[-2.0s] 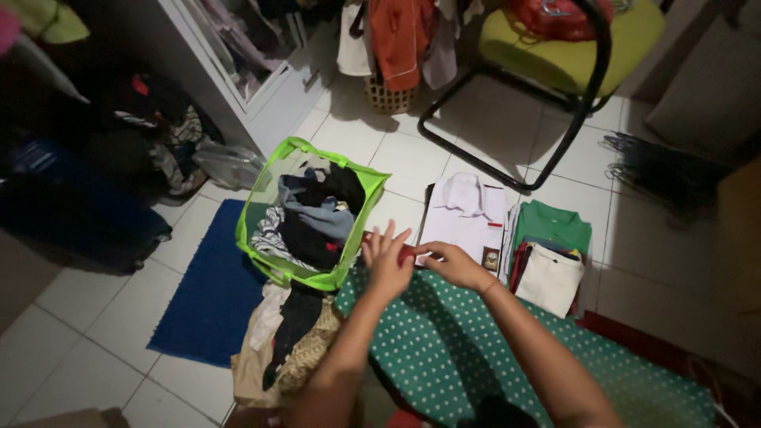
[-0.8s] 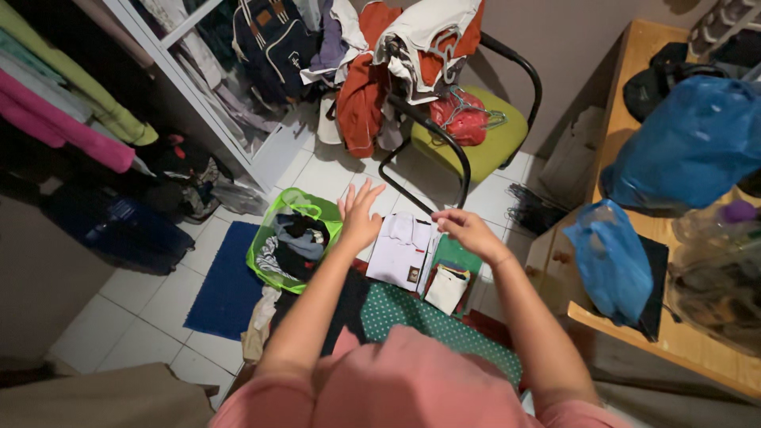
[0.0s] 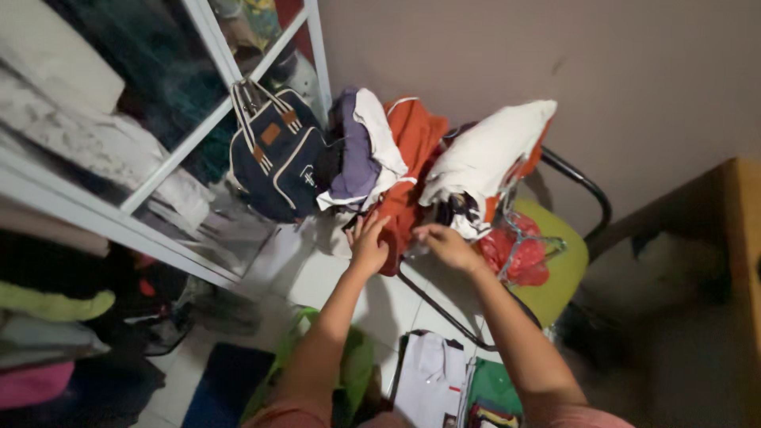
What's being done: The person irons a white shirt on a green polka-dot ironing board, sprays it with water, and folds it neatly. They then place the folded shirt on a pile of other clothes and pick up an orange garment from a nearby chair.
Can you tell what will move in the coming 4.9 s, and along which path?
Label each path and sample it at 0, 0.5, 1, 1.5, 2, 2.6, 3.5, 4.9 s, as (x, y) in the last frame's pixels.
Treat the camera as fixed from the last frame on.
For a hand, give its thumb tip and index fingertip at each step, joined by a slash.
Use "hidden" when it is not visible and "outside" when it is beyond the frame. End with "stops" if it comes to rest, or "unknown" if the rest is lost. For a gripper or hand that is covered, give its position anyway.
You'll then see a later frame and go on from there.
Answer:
orange garment with white trim: (408, 172) (408, 172) (408, 172) (380, 132) (386, 147) (386, 151) (395, 149) (399, 142)
light blue wire hanger: hidden (438, 107) (438, 107) (398, 95) (358, 82) (361, 80) (391, 111) (538, 209)
left hand: (383, 249)/(388, 222) (361, 201)/(364, 177) (361, 174)/(364, 151) (373, 153)/(366, 134) (362, 154)/(365, 132) (364, 158)/(366, 137) (381, 165)/(389, 159) (413, 168)/(406, 156)
right hand: (423, 242)/(417, 239) (412, 186)/(408, 184) (399, 142)/(398, 144) (368, 136)/(364, 134) (384, 138)/(384, 142) (391, 147)/(390, 156) (383, 157)/(384, 155) (531, 238)/(532, 237)

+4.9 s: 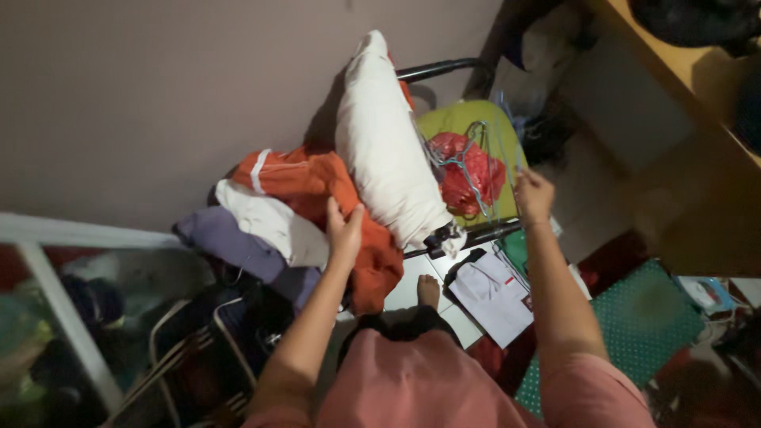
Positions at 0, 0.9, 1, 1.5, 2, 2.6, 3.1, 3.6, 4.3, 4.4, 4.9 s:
orange garment with white trim: (327, 202) (314, 165) (314, 167) (320, 167) stops
light blue wire hanger: (508, 143) (480, 130) (481, 129) (493, 146) stops
bunch of shirts on hangers, mostly white: (386, 149) (386, 149) (386, 149) (386, 149) (392, 138) (398, 140) (390, 119) (383, 123) (388, 134) stops
left hand: (359, 206)/(339, 194) (345, 194)/(334, 179) (344, 193)/(331, 178) (368, 195)/(335, 170) (395, 207)/(378, 177) (393, 197)/(376, 175) (363, 194)/(373, 192) (372, 195)/(378, 198) (380, 193)/(379, 185) (379, 192)/(379, 185) (385, 189)/(387, 186)
right hand: (517, 170)/(516, 166) (458, 177)/(466, 170) (452, 181)/(466, 169) (423, 194)/(416, 190) (430, 197)/(421, 188) (435, 197)/(443, 171) (382, 207)/(371, 168) (378, 197)/(388, 162) (444, 181)/(443, 170) (455, 186)/(454, 179) (411, 195)/(419, 174)

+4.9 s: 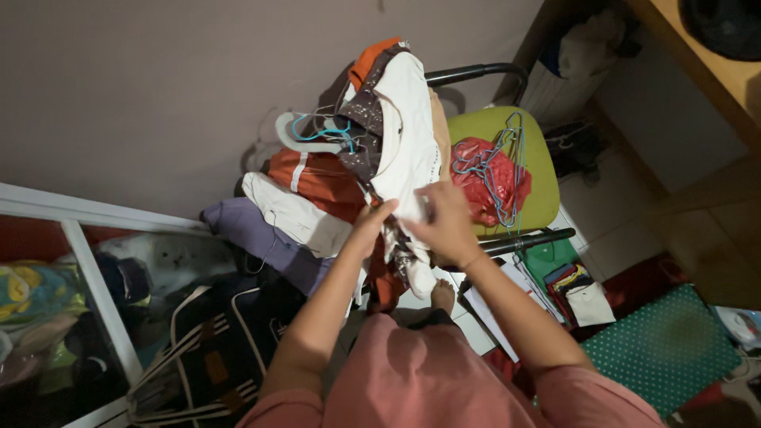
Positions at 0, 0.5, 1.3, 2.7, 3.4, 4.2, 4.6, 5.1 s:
orange garment with white trim: (323, 184) (323, 184) (323, 184) (326, 205) (375, 162) (230, 207) (198, 276) (200, 281)
bunch of shirts on hangers, mostly white: (396, 149) (416, 157) (406, 153) (329, 163) stops
white garment with black lettering: (294, 216) (294, 216) (294, 216) (294, 216) (294, 216) (294, 216) (294, 173) (293, 177)
left hand: (392, 204)/(395, 199) (389, 201)/(390, 195) (392, 199)/(392, 200) (343, 215)/(344, 192) (334, 204)/(299, 184) (177, 216)/(174, 196) (141, 281)/(99, 265) (147, 293)/(122, 278)
right hand: (417, 216)/(427, 195) (472, 203)/(475, 191) (449, 204)/(450, 178) (362, 236)/(362, 190) (410, 97)/(397, 62) (338, 101)/(334, 114) (305, 205)/(322, 179) (305, 206)/(310, 207)

